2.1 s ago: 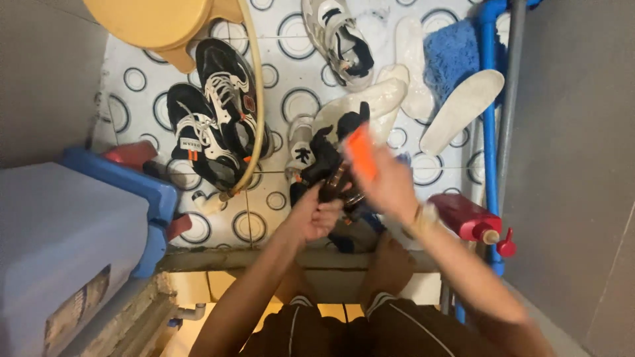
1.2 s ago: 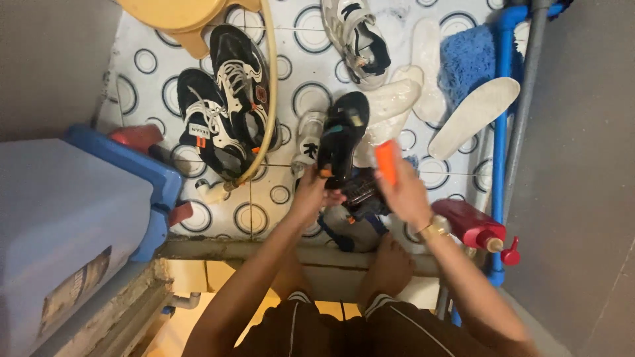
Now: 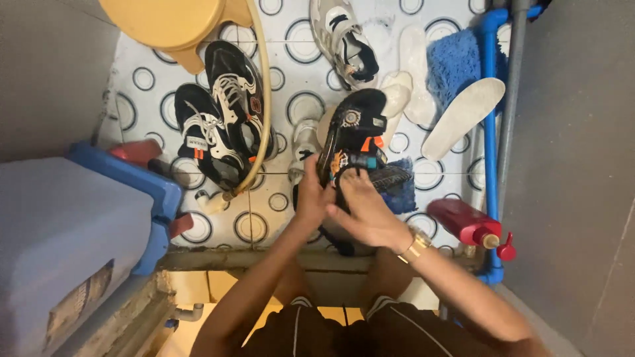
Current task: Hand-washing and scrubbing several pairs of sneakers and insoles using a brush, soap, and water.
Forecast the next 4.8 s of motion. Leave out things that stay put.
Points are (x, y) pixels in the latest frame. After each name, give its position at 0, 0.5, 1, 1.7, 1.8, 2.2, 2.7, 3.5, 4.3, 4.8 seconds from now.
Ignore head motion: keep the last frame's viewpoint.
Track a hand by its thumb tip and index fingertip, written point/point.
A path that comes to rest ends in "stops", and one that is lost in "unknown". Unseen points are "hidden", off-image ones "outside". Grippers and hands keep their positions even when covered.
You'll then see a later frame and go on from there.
small black sandal with orange and teal details: (354, 141) (357, 140) (357, 135) (344, 143) (351, 143) (329, 144) (333, 143) (330, 147) (330, 147) (318, 128)
white spray nozzle with hose: (210, 202) (210, 202) (210, 202) (210, 202) (210, 202) (210, 202) (210, 202) (280, 218) (511, 125) (345, 129)
left hand: (336, 178)/(324, 156) (325, 170)/(318, 137) (349, 175)/(334, 149) (325, 167)/(319, 149) (326, 168)/(323, 152) (314, 164)/(308, 156) (326, 174)/(312, 147) (290, 171)/(284, 178) (417, 154)/(421, 164) (291, 142)/(295, 119)
right hand: (325, 209)/(337, 190) (319, 222)/(325, 190) (338, 147)/(350, 168) (331, 214)/(331, 174) (350, 190)/(343, 170) (395, 199)/(388, 189) (382, 219)/(381, 207) (343, 238)/(354, 243) (562, 127)/(526, 74) (379, 146)/(369, 146)

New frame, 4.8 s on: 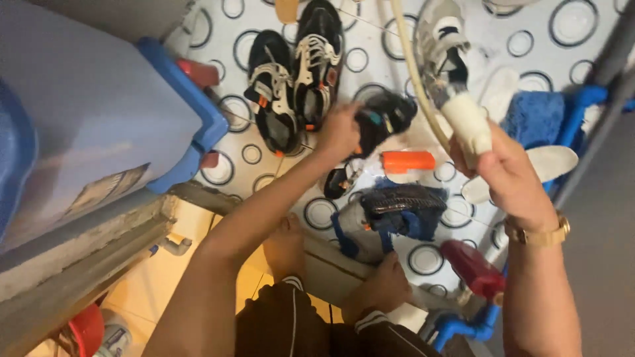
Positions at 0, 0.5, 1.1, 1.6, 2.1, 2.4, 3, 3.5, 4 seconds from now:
small black sandal with orange and teal details: (382, 121) (322, 58) (330, 58) (336, 57) (344, 66) (349, 83) (334, 100) (353, 88) (351, 93)
white spray nozzle with hose: (468, 123) (364, 161) (374, 153) (376, 148) (372, 160) (361, 163) (369, 161) (366, 177) (372, 167)
left hand: (350, 124)/(363, 103) (313, 84)/(307, 72) (328, 80)/(310, 59) (348, 82)/(351, 85) (348, 73)/(341, 62) (344, 126)/(338, 81) (329, 72)/(325, 93) (353, 128)/(338, 86) (353, 128)/(353, 111)
right hand: (484, 154)/(455, 153) (368, 175)/(371, 164) (383, 171)/(389, 165) (380, 161)/(393, 165) (382, 176)/(388, 169) (372, 184)/(378, 172) (372, 179)/(392, 172) (371, 194)/(385, 189) (378, 183)/(395, 181)

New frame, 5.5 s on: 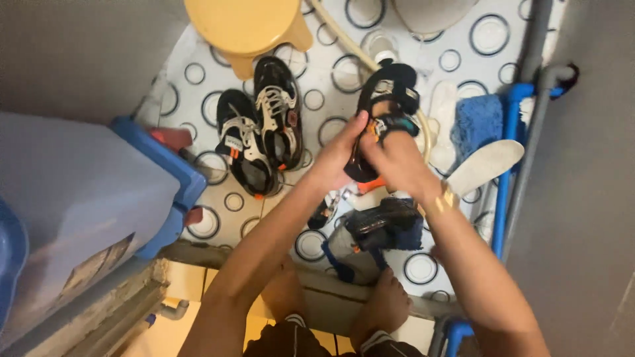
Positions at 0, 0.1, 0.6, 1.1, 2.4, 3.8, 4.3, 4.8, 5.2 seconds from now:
small black sandal with orange and teal details: (385, 114) (380, 102) (387, 94) (387, 96) (364, 84) (304, 111) (313, 115) (308, 107) (298, 106)
white spray nozzle with hose: hidden hidden hidden hidden hidden (375, 197) (358, 207) (346, 182) (333, 198)
left hand: (371, 112)/(388, 110) (371, 99)/(382, 93) (377, 90)/(385, 84) (374, 86)/(372, 75) (337, 77)/(369, 84) (289, 107)/(306, 115) (302, 143)/(301, 122) (297, 124)/(296, 121) (296, 130)/(291, 123)
right hand: (354, 134)/(364, 139) (368, 102)/(372, 131) (371, 67)/(358, 114) (374, 55)/(364, 100) (314, 177)/(339, 133) (369, 202)/(383, 172) (364, 225)/(375, 196) (356, 197)/(359, 187) (341, 212)/(353, 200)

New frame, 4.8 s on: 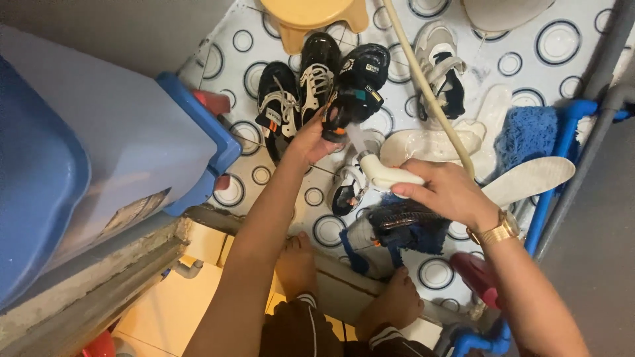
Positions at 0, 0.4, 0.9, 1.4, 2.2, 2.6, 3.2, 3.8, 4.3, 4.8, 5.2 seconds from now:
small black sandal with orange and teal details: (357, 91) (345, 89) (362, 107) (360, 113) stops
white spray nozzle with hose: (387, 174) (371, 188) (382, 175) (449, 106) (447, 227) (443, 222) (432, 216) (492, 166) (404, 153) (372, 178) (386, 166)
left hand: (342, 107)/(341, 104) (339, 114)/(334, 106) (362, 125)/(359, 103) (460, 143)/(458, 102) (446, 238)/(453, 220) (440, 232)/(446, 216) (429, 227)/(432, 209) (474, 197)/(474, 163) (387, 85)/(376, 61) (335, 90)/(339, 104) (309, 96)/(318, 111)
right hand: (397, 190)/(400, 182) (378, 203)/(390, 193) (384, 189)/(393, 179) (512, 135)/(427, 135) (475, 144)/(468, 175) (424, 168)/(428, 161) (445, 157)/(429, 173) (487, 156)/(437, 136) (424, 170)/(412, 172) (386, 185)/(382, 181) (392, 175)/(402, 176)

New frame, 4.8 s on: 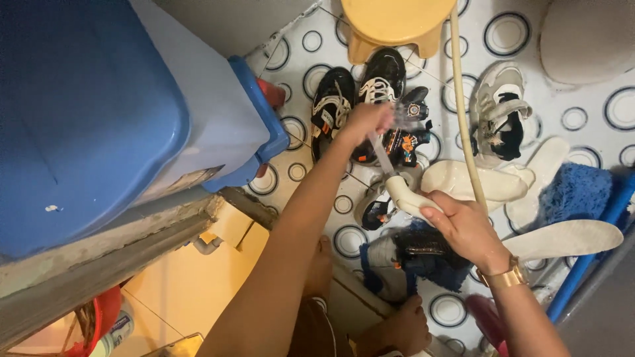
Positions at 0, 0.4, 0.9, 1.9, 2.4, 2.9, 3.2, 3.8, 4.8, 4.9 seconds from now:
orange scrub brush: (439, 205) (439, 205) (439, 205) (439, 205) (439, 205) (439, 205) (430, 203) (551, 318) (516, 339) (522, 337)
white spray nozzle with hose: (409, 198) (425, 190) (375, 224) (387, 224) stops
left hand: (390, 105)/(390, 119) (362, 106)/(367, 122) (346, 102)/(349, 105) (444, 161)/(438, 146) (411, 192)/(406, 180) (415, 259)/(427, 219) (464, 233)/(464, 229) (559, 318)/(576, 296) (531, 350)/(537, 335) (530, 335)/(537, 332)
right hand: (426, 208)/(422, 204) (436, 200)/(443, 204) (389, 238)/(400, 225) (561, 286)/(594, 268) outside outside outside outside outside outside

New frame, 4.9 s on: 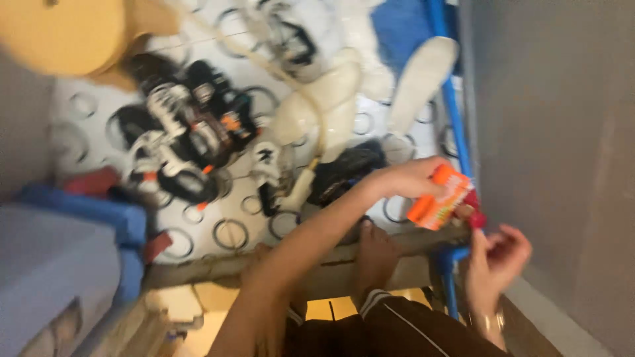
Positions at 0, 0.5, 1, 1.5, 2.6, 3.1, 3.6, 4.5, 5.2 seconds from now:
orange scrub brush: (440, 197) (358, 148) (305, 107) (313, 137) (331, 137) (344, 122) (295, 189) (314, 151) (318, 155)
small white sneaker with black logo: (267, 169) (267, 169) (268, 175) (264, 176) (312, 182) (311, 176) (320, 163) (297, 177) (293, 185)
left hand: (443, 191)/(450, 181) (352, 139)/(352, 97) (258, 183)/(275, 190) (272, 217)/(248, 188) (314, 210)/(297, 183) (309, 205)/(291, 185) (301, 204)/(293, 184) (271, 179)/(282, 185) (267, 181)/(294, 192)
right hand: (481, 233)/(504, 230) (383, 143)/(340, 143) (318, 100)/(299, 109) (310, 153)/(314, 109) (326, 151)/(330, 127) (339, 138)/(339, 109) (299, 211)/(295, 193) (312, 171)/(315, 147) (314, 172)/(333, 151)

